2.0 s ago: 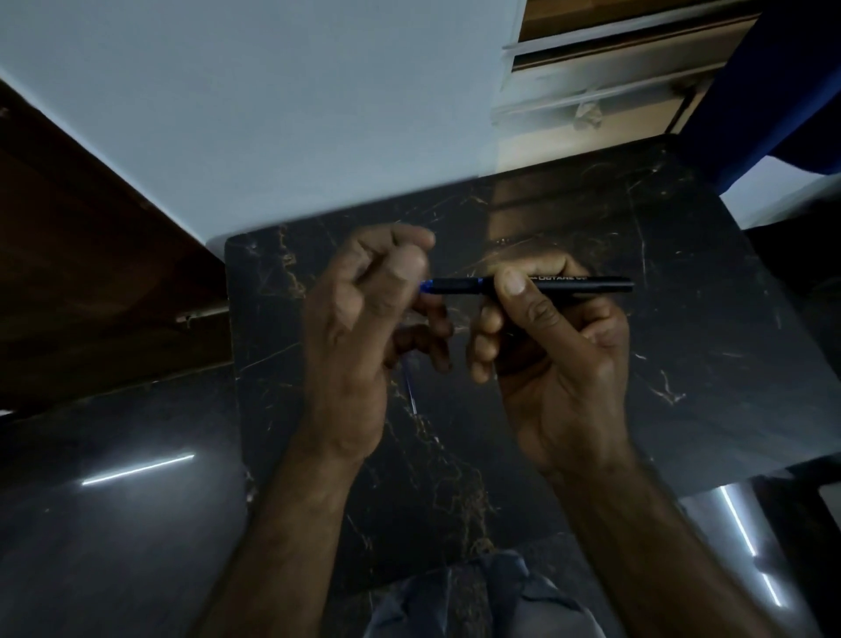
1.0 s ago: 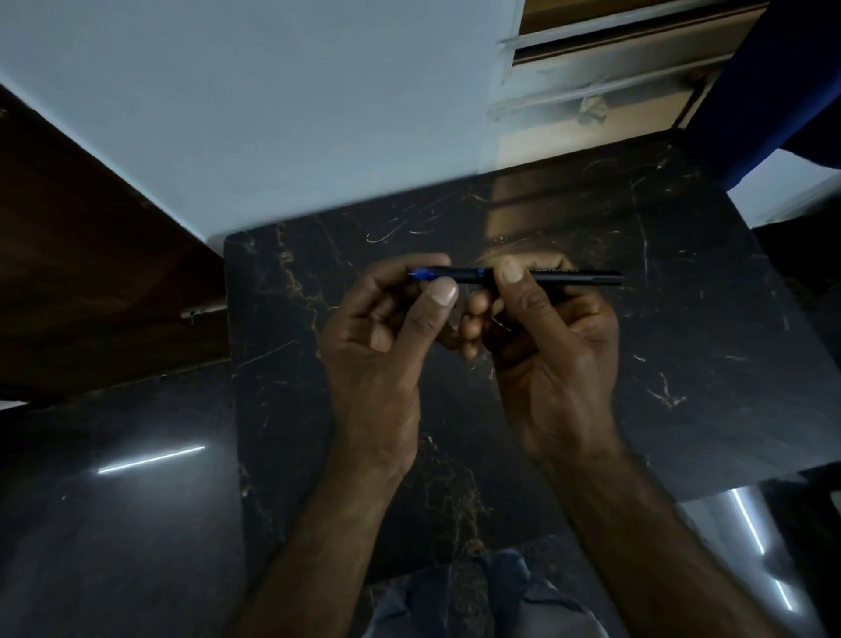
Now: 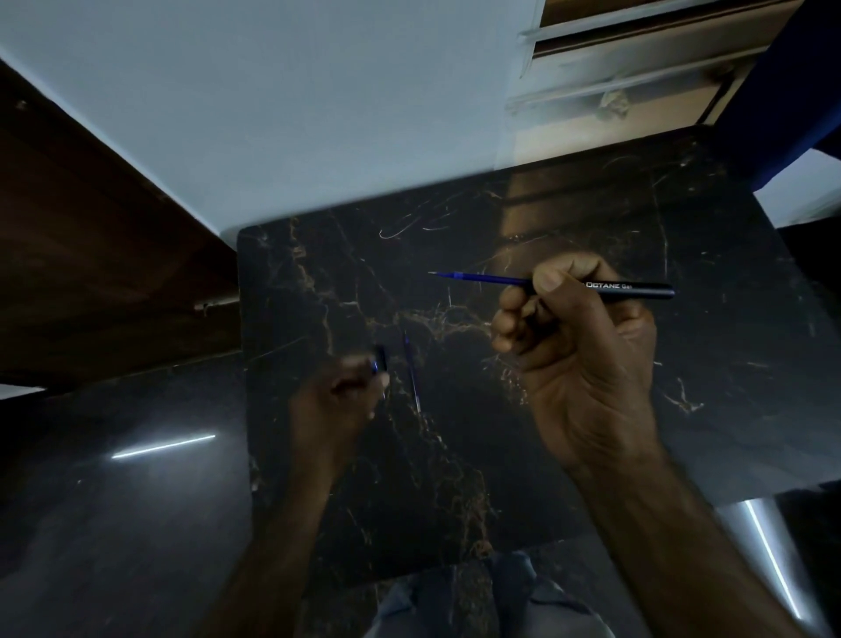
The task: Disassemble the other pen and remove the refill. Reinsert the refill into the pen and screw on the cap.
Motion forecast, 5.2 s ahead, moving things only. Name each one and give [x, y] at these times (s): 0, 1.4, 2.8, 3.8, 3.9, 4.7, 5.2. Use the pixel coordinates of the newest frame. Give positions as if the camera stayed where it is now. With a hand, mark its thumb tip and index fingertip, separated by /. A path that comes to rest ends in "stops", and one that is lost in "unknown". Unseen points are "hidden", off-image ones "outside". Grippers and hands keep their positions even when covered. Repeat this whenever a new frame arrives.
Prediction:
black Octane Gel pen barrel: [599, 288] [582, 292] [566, 299] [596, 323] [593, 323] [590, 321] [586, 323]
black pen grip with blue tip: [378, 362] [383, 405] [393, 412] [405, 421] [399, 419] [359, 386] [357, 387]
blue ink refill: [513, 280] [489, 291] [349, 439] hidden hidden hidden hidden
left hand: [382, 378]/[373, 364] [399, 406]/[382, 396] [362, 393]/[361, 391] [413, 427]/[400, 425] [407, 424]/[395, 424] [360, 396]/[352, 384] [362, 398]/[350, 382]
right hand: [532, 279]/[538, 284] [519, 287]/[525, 296] [509, 288]/[514, 302] [540, 316]/[546, 328] [538, 315]/[544, 327] [535, 316]/[539, 324] [530, 317]/[533, 326]

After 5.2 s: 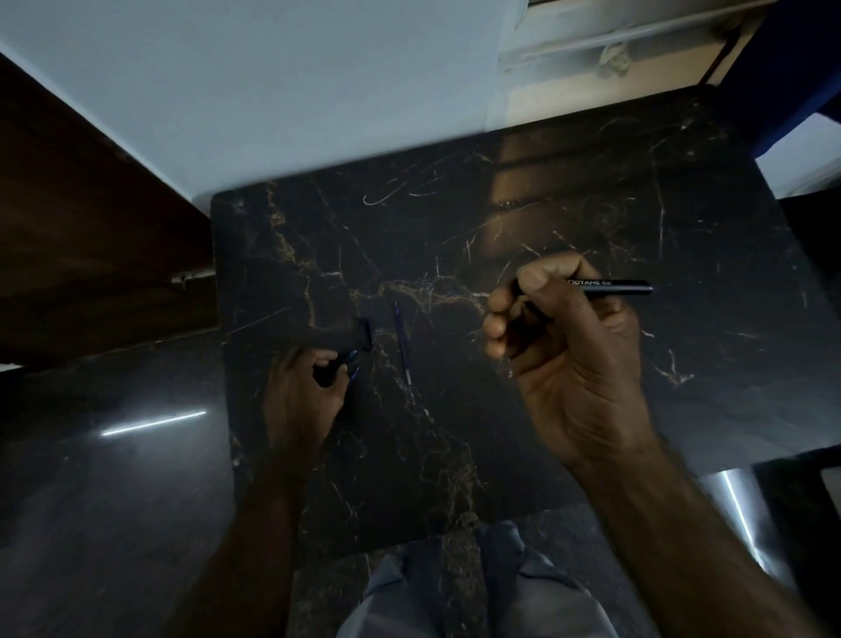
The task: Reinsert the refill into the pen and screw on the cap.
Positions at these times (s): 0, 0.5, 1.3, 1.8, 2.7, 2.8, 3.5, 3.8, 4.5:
black Octane Gel pen barrel: [581, 285] [585, 286] [654, 289] [627, 276] [549, 275] [536, 273] [564, 292] [564, 278] [609, 220]
black pen grip with blue tip: [340, 360] hidden hidden hidden [358, 369] [354, 366] [342, 359] [317, 285] [388, 166]
blue ink refill: [402, 343] [402, 341] [408, 270] [427, 241] [468, 265] [461, 265] [494, 285] [496, 271] [519, 209]
left hand: [346, 372]/[334, 355] [405, 336]/[392, 341] [413, 273]/[427, 294] [437, 238]/[452, 254] [453, 254]/[500, 227] [452, 261]/[490, 234] [345, 369]/[343, 355] [328, 295]/[326, 286] [399, 187]/[409, 169]
right hand: [520, 280]/[523, 289] [526, 281]/[530, 291] [596, 279]/[590, 292] [571, 268]/[547, 257] [505, 265]/[488, 262] [491, 267]/[474, 264] [524, 282]/[524, 292] [523, 267]/[525, 279] [553, 199]/[548, 209]

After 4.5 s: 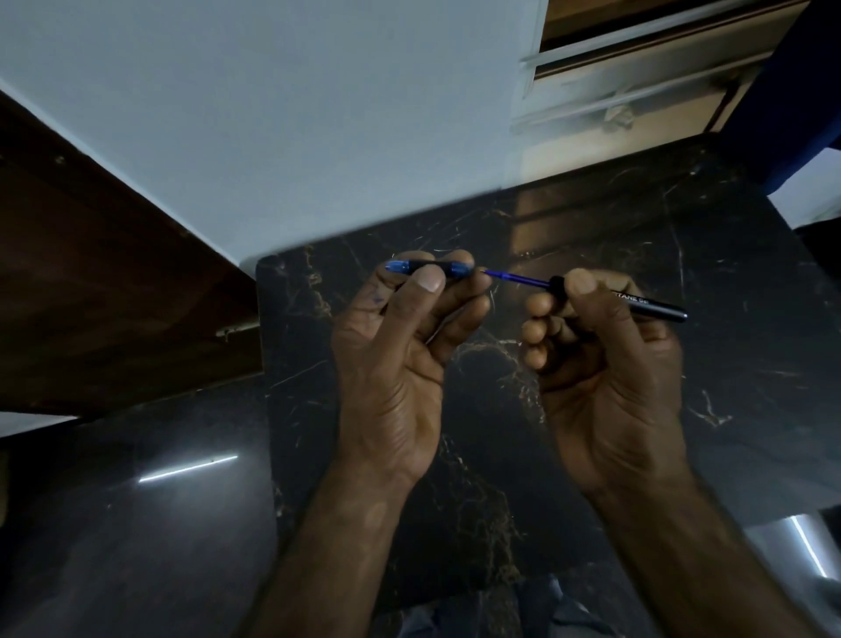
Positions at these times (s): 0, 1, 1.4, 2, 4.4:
black Octane Gel pen barrel: [619, 300] [609, 313] [618, 318] [629, 327] [636, 340]
black pen grip with blue tip: [428, 268] [420, 282] [424, 285] [441, 295] [498, 341]
blue ink refill: [539, 283] [522, 295] [525, 297] [532, 307] hidden
left hand: [436, 279]/[443, 265] [421, 293]/[431, 276] [422, 291]/[433, 278] [440, 303]/[443, 287] [523, 353]/[526, 322]
right hand: [568, 282]/[565, 291] [551, 299]/[546, 301] [555, 305]/[554, 307] [565, 314]/[563, 316] [602, 329]/[559, 324]

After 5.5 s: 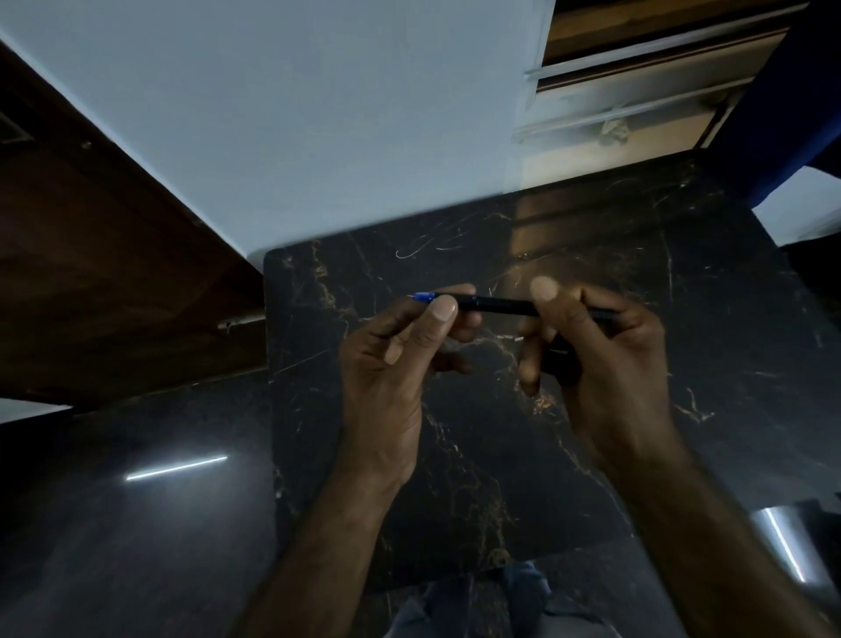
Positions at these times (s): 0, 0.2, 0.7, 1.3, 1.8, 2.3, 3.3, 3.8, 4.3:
black Octane Gel pen barrel: [547, 309] [534, 315] [508, 298] [477, 281] [516, 319] [542, 325] [515, 319] [460, 362] [411, 396]
black pen grip with blue tip: [442, 300] [431, 301] [405, 304] [374, 287] [445, 308] [466, 304] [453, 281] [428, 339] hidden
black pen cap with blue clip: hidden hidden hidden [386, 376] [387, 359] [398, 301] [424, 264] [410, 325] [392, 371]
left hand: [444, 308]/[464, 290] [435, 304]/[452, 294] [412, 309]/[421, 298] [380, 288]/[384, 268] [399, 346]/[393, 341] [395, 299]/[397, 298] [428, 282]/[407, 252] [415, 331]/[404, 311] [390, 365]/[387, 359]
right hand: [543, 286]/[538, 328] [509, 310]/[508, 306] [502, 304]/[501, 306] [454, 280]/[450, 288] [496, 309]/[495, 316] [527, 319]/[521, 320] [498, 320]/[501, 289] [452, 359]/[452, 345] [411, 403]/[420, 389]

